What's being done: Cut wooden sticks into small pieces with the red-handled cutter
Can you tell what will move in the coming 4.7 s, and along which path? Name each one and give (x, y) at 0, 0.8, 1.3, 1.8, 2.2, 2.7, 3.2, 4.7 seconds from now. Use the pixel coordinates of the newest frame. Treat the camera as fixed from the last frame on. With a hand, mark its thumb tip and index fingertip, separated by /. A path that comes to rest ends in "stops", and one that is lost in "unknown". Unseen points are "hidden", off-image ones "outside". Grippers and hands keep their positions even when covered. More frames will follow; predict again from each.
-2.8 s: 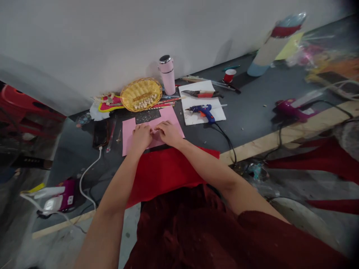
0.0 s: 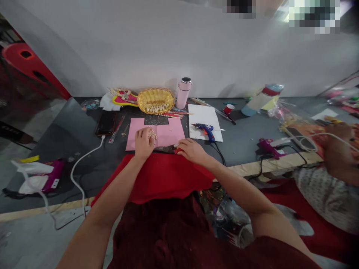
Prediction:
red-handled cutter: (173, 150) (186, 148) stops
left hand: (152, 137)/(153, 129) (160, 137)/(155, 124) (157, 137)/(154, 126) (148, 130)/(149, 121) (157, 125)/(161, 118) (177, 113)/(183, 111) (179, 111)/(182, 112) (165, 134)/(167, 132)
right hand: (179, 152)/(177, 151) (176, 126)/(164, 125) (176, 127)/(161, 126) (168, 130)/(161, 130) (165, 134)/(164, 131) (166, 139)/(167, 130) (167, 137)/(168, 128) (181, 124)/(175, 126)

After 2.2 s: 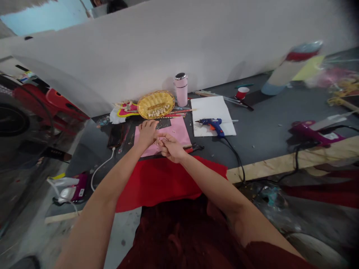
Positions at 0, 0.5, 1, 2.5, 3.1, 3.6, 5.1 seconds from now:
red and clear chopstick wrapper: hidden hidden hidden (165, 133) (147, 120) hidden (140, 146)
wooden chopstick: hidden hidden hidden (169, 132) (161, 117) hidden (168, 136)
wooden chopstick: hidden hidden hidden (169, 133) (161, 117) hidden (168, 137)
left hand: (156, 130)/(159, 123) (177, 113)/(183, 109) (179, 110)/(183, 111) (162, 139)/(164, 137) (146, 133)/(148, 131) unknown
right hand: (161, 139)/(160, 137) (165, 144)/(164, 134) (165, 142)/(165, 132) (173, 127)/(170, 130) (159, 142)/(156, 140) (157, 148)/(152, 146) (168, 133)/(169, 136)

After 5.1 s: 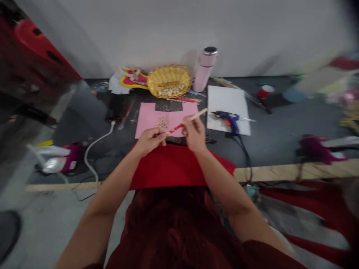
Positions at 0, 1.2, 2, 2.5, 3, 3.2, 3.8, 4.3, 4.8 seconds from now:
red and clear chopstick wrapper: (179, 127) (172, 126) (130, 104) (132, 112) stops
wooden chopstick: (187, 121) (189, 119) (169, 137) (169, 135) (181, 119) (180, 116) (177, 118) (156, 104) (136, 115)
wooden chopstick: (187, 122) (189, 120) (172, 139) (173, 137) (183, 119) (183, 118) (177, 126) (159, 105) (137, 116)
left hand: (168, 134)/(167, 138) (161, 130)/(164, 129) (128, 116)/(127, 112) (144, 118)/(146, 113) (173, 133)/(172, 134) (171, 131)/(170, 132) (171, 132)/(171, 135) (152, 120)/(152, 120) (130, 121)/(131, 119)
right hand: (189, 118)/(187, 121) (205, 110)/(199, 114) (186, 118)/(181, 124) (189, 116)/(184, 122) (180, 122)/(178, 123) (175, 125)/(175, 127) (177, 123)/(176, 127) (175, 126)/(174, 124) (173, 127)/(172, 128)

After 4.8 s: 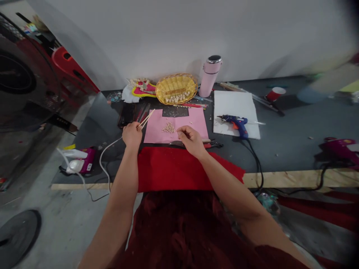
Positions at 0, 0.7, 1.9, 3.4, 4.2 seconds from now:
wooden chopstick: (145, 123) (180, 125) (155, 130) (145, 137) (154, 139)
left hand: (139, 127)/(140, 125) (163, 130)/(165, 127) (161, 128)/(164, 124) (152, 131)/(157, 116) (168, 134)/(172, 128)
right hand: (178, 132)/(177, 133) (202, 117)/(197, 121) (190, 123)/(189, 120) (168, 131)/(167, 130) (175, 130)/(177, 130)

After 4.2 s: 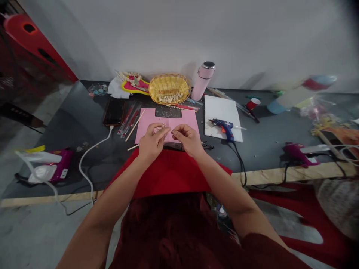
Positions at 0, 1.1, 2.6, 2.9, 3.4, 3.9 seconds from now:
left hand: (164, 135)/(169, 129) (169, 137)/(172, 134) stops
right hand: (173, 132)/(174, 132) (174, 137)/(174, 138) stops

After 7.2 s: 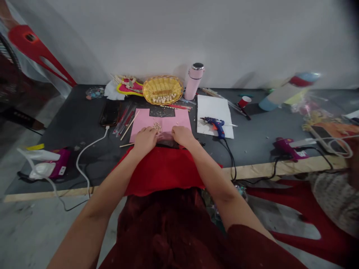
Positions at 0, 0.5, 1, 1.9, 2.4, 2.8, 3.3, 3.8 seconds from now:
wooden chopstick: (139, 142) (142, 140) (143, 138) stops
left hand: (158, 137)/(157, 135) (157, 130)/(160, 126) (160, 131)/(161, 130) stops
right hand: (173, 133)/(173, 134) (168, 125)/(168, 125) (164, 127)/(166, 128) (163, 131)/(161, 130) stops

